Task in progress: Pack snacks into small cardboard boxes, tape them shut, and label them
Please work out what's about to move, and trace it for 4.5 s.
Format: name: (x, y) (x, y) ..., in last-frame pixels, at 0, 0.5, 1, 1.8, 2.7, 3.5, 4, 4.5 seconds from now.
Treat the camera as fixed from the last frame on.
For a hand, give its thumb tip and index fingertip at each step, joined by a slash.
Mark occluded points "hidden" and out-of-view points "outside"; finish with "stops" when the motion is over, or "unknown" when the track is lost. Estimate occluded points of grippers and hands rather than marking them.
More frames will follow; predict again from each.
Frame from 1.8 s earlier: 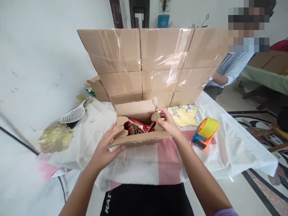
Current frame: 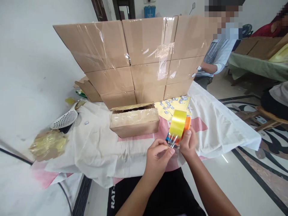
orange and blue tape dispenser with yellow tape: (178, 128) (231, 154) (188, 123) stops
strip of clear tape: (173, 142) (125, 139) (115, 135) (138, 108) (132, 113) (132, 116) hidden hidden
left hand: (171, 149)/(173, 154) (130, 139)/(131, 140) (117, 137)/(118, 131) (92, 150)/(89, 148) (126, 116)/(129, 114) (125, 130)/(117, 124) stops
right hand: (187, 130)/(179, 132) (239, 129)/(213, 130) (190, 114)/(195, 112) (141, 96)/(148, 104) (130, 109)/(134, 111) (176, 94)/(177, 96) (171, 108)/(171, 106) (172, 103)/(172, 101)

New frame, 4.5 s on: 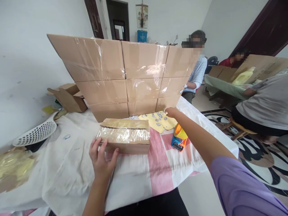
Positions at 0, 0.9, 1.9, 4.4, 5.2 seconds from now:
small blue and white label: hidden hidden hidden (158, 138) (153, 148)
left hand: (117, 147)/(107, 140) (114, 147)/(106, 140) (114, 147)/(106, 140) (107, 146)/(100, 138) (109, 147)/(102, 139)
right hand: (163, 115)/(164, 113) (161, 117)/(162, 115) (163, 109)/(162, 107) (158, 141)/(155, 141) (147, 149)/(150, 148)

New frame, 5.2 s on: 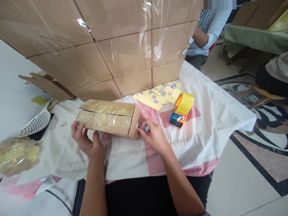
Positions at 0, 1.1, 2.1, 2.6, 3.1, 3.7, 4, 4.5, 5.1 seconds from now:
small blue and white label: (146, 128) (141, 124) (148, 107) (151, 101) (145, 119) (140, 120) (141, 118) (140, 119) (138, 119)
right hand: (140, 130)/(143, 129) (141, 128)/(145, 130) (152, 104)/(148, 104) (152, 104)/(151, 102) (145, 122)/(145, 113) (141, 119)/(143, 115) (143, 118)/(147, 112) (141, 119)/(145, 114) (139, 119)/(139, 118)

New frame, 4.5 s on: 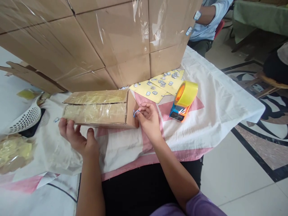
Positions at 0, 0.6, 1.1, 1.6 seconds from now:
right hand: (138, 113)/(142, 107) (135, 113)/(136, 111) (136, 117)/(129, 109) (137, 118)/(139, 102)

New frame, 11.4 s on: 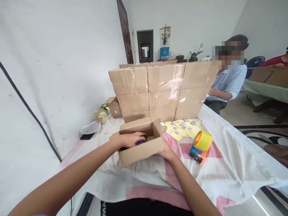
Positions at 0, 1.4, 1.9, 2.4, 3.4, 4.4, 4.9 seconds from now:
orange and blue tape dispenser with yellow tape: (201, 147) (201, 147) (201, 147) (201, 147) (190, 147) hidden hidden
purple packet: (140, 143) (136, 138) (136, 138) hidden hidden hidden hidden
left hand: (140, 148)/(147, 143) (118, 153)/(107, 140) (121, 138)/(117, 131) (127, 140)/(125, 132) (158, 156)/(160, 152) unknown
right hand: (152, 151)/(154, 136) (155, 145)/(156, 136) (157, 134)/(162, 134) (153, 130)/(153, 129) (188, 144)/(189, 141) unknown

